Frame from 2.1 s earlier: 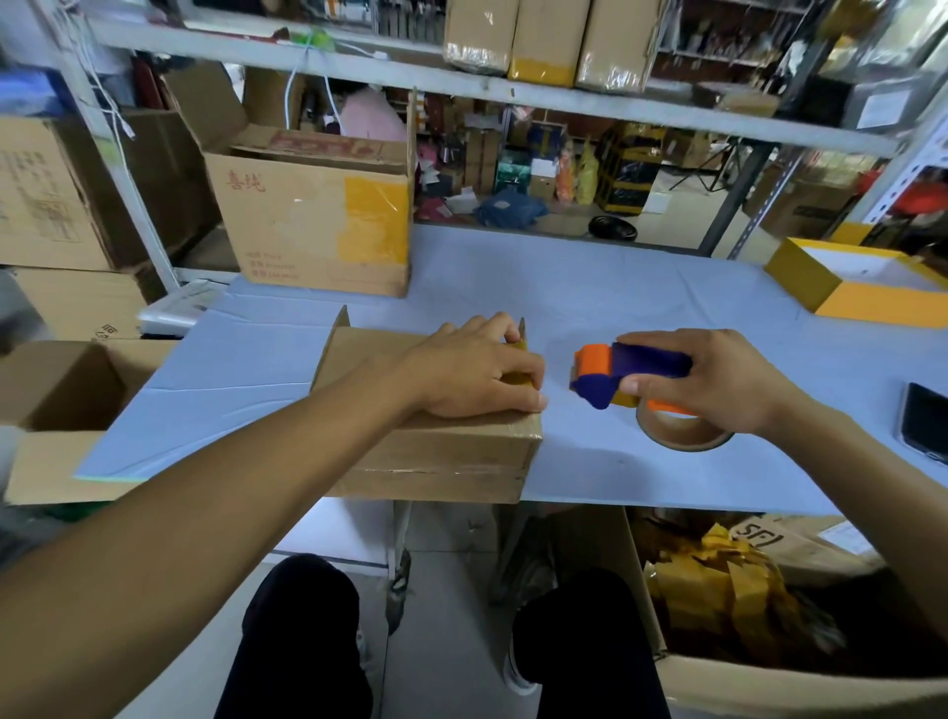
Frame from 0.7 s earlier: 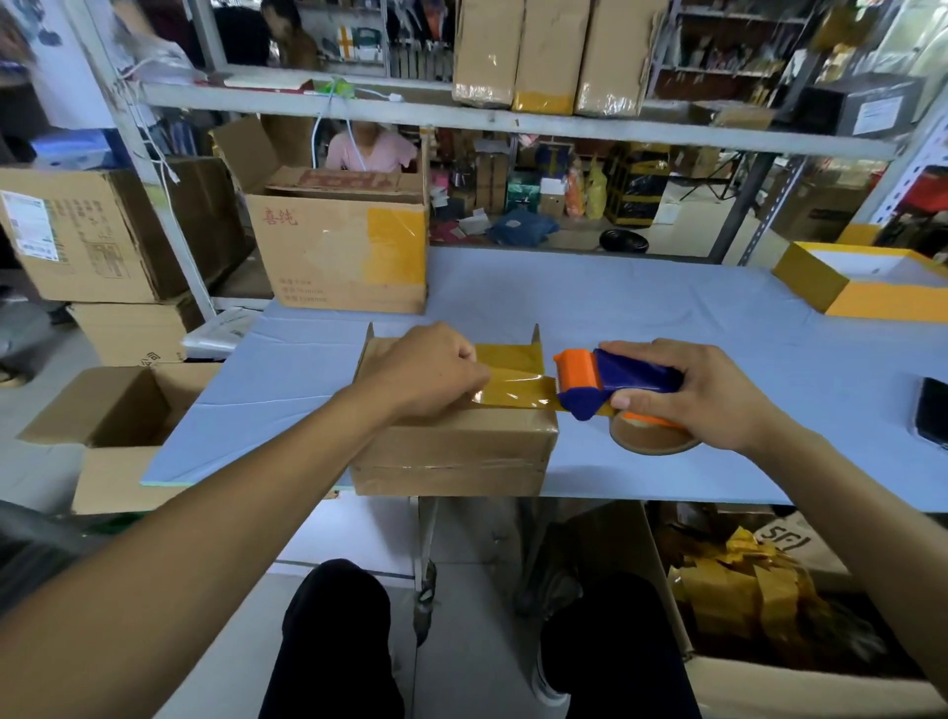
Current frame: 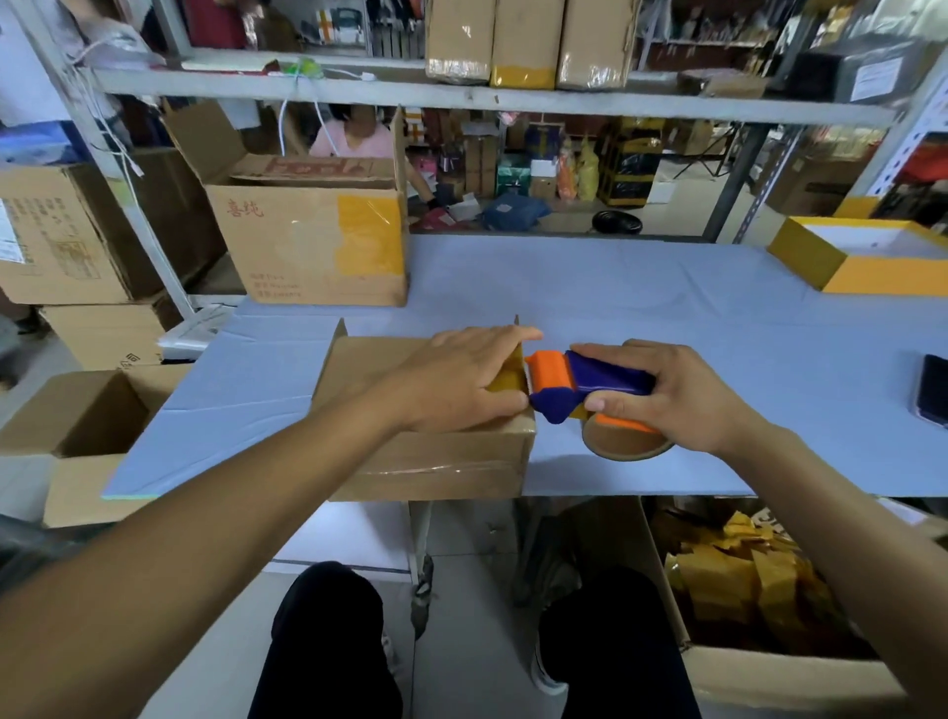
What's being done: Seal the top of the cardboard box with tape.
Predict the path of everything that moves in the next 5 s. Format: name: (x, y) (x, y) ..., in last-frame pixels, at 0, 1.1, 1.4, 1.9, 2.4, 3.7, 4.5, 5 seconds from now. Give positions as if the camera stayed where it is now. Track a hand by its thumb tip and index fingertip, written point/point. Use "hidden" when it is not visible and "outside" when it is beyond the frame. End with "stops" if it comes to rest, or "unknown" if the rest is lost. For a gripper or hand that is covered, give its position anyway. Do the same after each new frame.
small cardboard box with yellow tape: (430, 422) (425, 420) (425, 422) (424, 422) (424, 422) (395, 412) (322, 392) (324, 391)
orange and blue tape dispenser: (595, 391) (596, 409) (593, 400) (595, 397) (588, 389) (568, 383) (591, 400) (591, 400)
left hand: (533, 396)/(538, 333) (522, 396)/(534, 401) (521, 394)/(532, 399) (521, 393)/(530, 401) (520, 393)/(527, 401) (481, 438)/(478, 364) (296, 415)/(318, 377) (301, 421)/(317, 370)
right hand: (590, 396)/(576, 344) (582, 409)/(563, 363) (579, 404)/(559, 356) (578, 406)/(558, 356) (570, 404)/(558, 351) (541, 383)/(515, 346) (303, 410)/(359, 384) (311, 409)/(357, 386)

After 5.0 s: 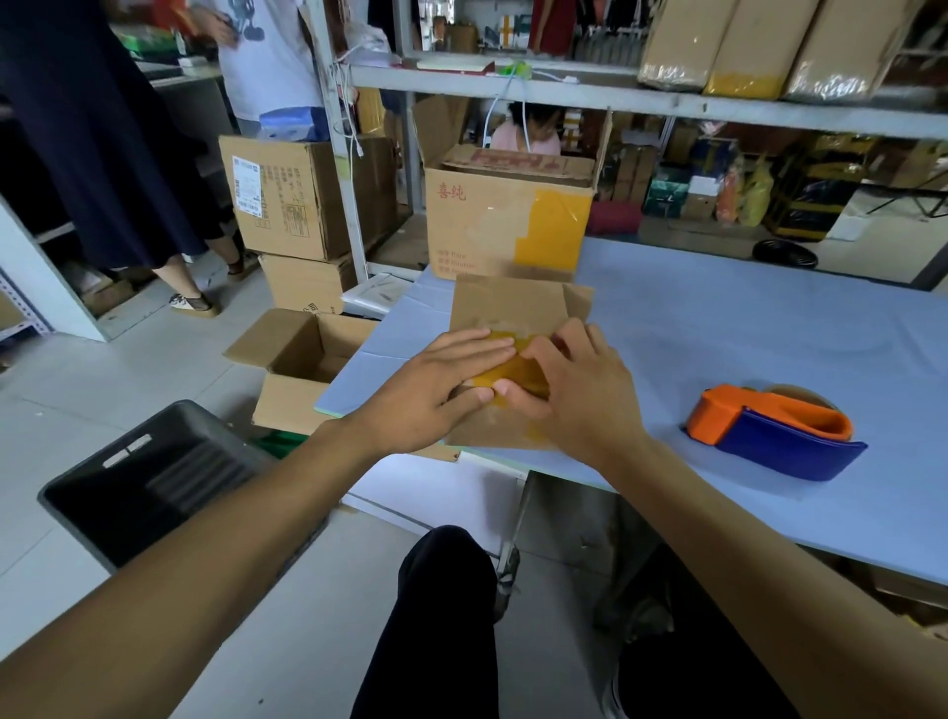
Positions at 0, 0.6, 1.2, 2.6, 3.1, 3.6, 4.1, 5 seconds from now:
small cardboard box with yellow tape: (514, 360) (514, 359) (515, 358) (521, 359) (522, 361) (517, 359) (518, 365) (553, 378)
left hand: (494, 382)/(511, 341) (494, 380)/(509, 344) (502, 392)/(513, 343) (532, 395)/(515, 357) (542, 403)/(515, 354) (551, 410)/(509, 360) (532, 354)/(520, 328) (523, 345)/(509, 329)
right hand: (506, 373)/(540, 363) (508, 375)/(539, 364) (518, 395)/(537, 364) (535, 403)/(534, 353) (549, 400)/(541, 356) (560, 400)/(550, 365) (574, 419)/(559, 361) (647, 347)/(634, 330)

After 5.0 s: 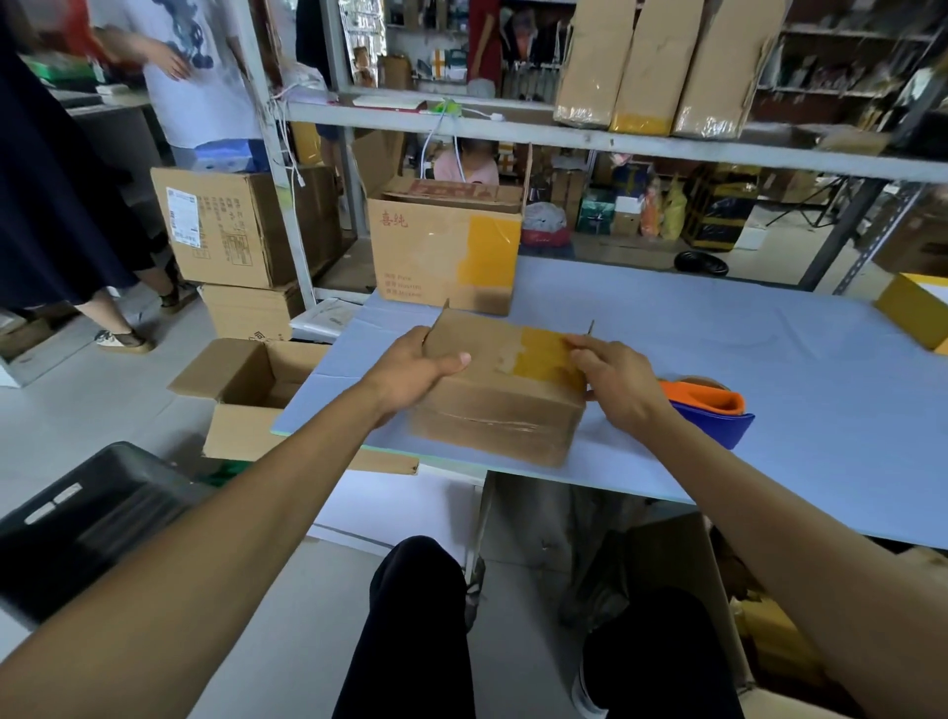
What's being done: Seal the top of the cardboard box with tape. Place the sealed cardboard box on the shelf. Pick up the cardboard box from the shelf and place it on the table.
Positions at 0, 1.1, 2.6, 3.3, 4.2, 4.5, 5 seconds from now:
small cardboard box with yellow tape: (499, 385) (498, 300) (418, 276) stops
small cardboard box with clear and yellow tape: (595, 62) (595, 62) (595, 62) (595, 62) (598, 39) (601, 2) outside
left hand: (468, 356)/(455, 343) (547, 341)/(529, 264) (431, 233)/(398, 151) (574, 73)/outside (583, 103)/(569, 58) (579, 78)/(573, 10) (641, 107)/outside
right hand: (574, 350)/(563, 337) (514, 299)/(550, 276) (520, 231)/(533, 162) (611, 72)/(646, 16) (588, 89)/(619, 30) (579, 71)/outside (624, 104)/outside

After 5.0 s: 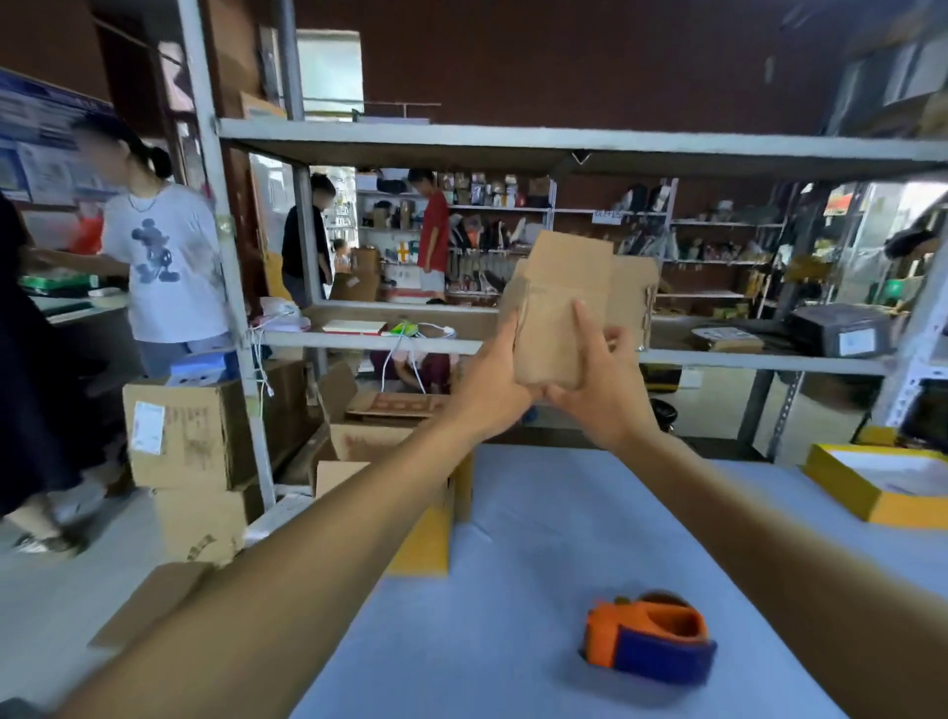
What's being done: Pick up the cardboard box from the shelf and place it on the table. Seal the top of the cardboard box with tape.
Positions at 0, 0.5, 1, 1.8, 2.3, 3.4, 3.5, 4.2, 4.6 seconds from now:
orange and blue tape dispenser: (649, 637) (649, 637) (649, 637) (642, 647) (666, 629) (665, 646) (666, 647) (662, 643) (654, 635)
small cardboard box with clear and yellow tape: (557, 311) (537, 531) (470, 619) (509, 656) stops
left hand: (550, 389)/(527, 308) (539, 618)/(502, 495) (548, 671)/(550, 591) (572, 605)/(539, 588) (573, 578)/(567, 583) (591, 595)/(593, 585) (587, 591)/(593, 587) (593, 614)/(595, 591) (631, 646)/(614, 586)
right hand: (538, 383)/(581, 299) (529, 609)/(569, 503) (544, 621)/(547, 564) (635, 636)/(619, 589) (682, 601)/(652, 565) (650, 629)/(645, 563) (651, 631)/(645, 563) (649, 630)/(642, 561) (642, 621)/(635, 554)

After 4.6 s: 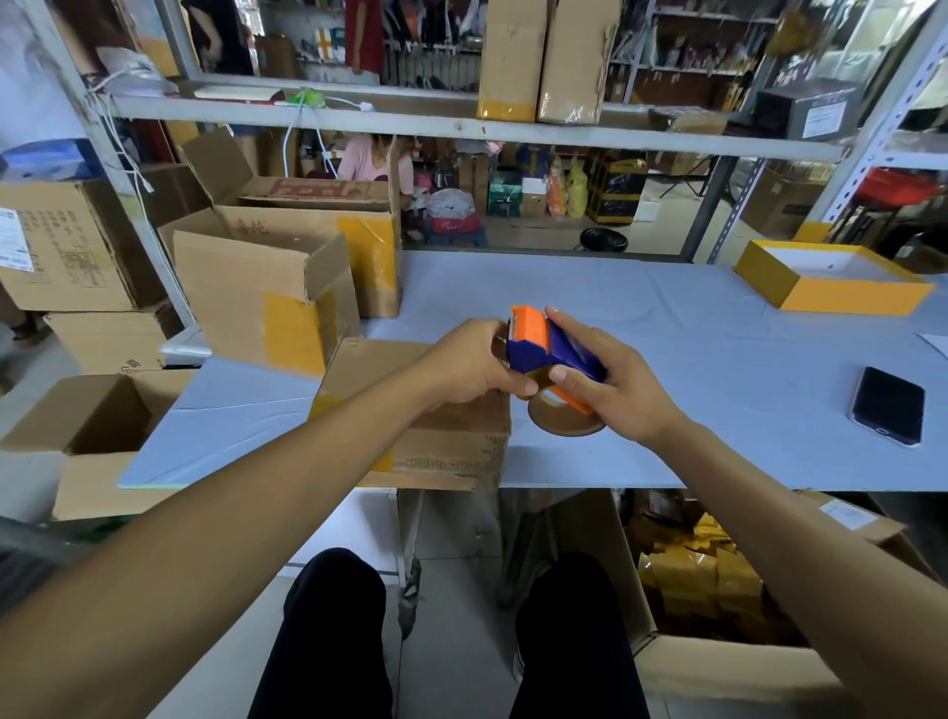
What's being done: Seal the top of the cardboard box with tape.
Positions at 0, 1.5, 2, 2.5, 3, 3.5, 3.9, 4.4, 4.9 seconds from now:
left hand: (539, 391)/(530, 346) (500, 370)/(502, 350) (502, 365)/(502, 350) (504, 361)/(511, 350) (498, 359)/(506, 346) (493, 357)/(489, 350) (487, 353)/(490, 347) (478, 350)/(483, 346) (467, 332)/(474, 329)
right hand: (552, 368)/(552, 311) (562, 370)/(560, 313) (561, 391)/(559, 323) (556, 386)/(553, 317) (563, 385)/(558, 319) (567, 386)/(552, 327) (567, 385)/(550, 325) (562, 379)/(542, 331) (552, 360)/(532, 312)

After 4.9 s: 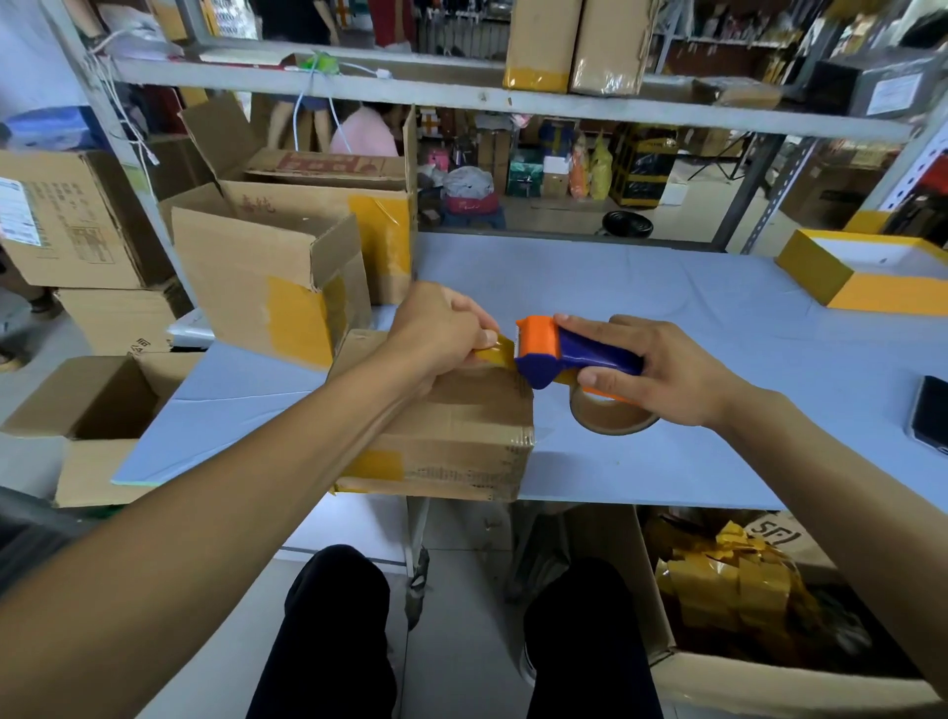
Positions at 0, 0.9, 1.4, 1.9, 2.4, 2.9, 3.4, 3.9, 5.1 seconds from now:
orange and blue tape dispenser: (585, 368) (576, 364) (594, 355) (581, 366) (584, 370) (609, 389) (576, 387) (629, 382) (615, 393)
left hand: (487, 329)/(496, 326) (496, 336)/(500, 331) (465, 332)/(470, 319) (487, 354)/(511, 339) (519, 352)/(540, 325) (520, 353)/(542, 353) (508, 352)/(526, 376) (514, 357)/(527, 381) (455, 367)/(437, 371)
right hand: (585, 366)/(562, 310) (576, 373)/(563, 315) (596, 364)/(572, 311) (587, 375)/(564, 322) (588, 375)/(567, 325) (612, 395)/(587, 347) (569, 399)/(545, 358) (628, 383)/(611, 334) (611, 393)/(592, 345)

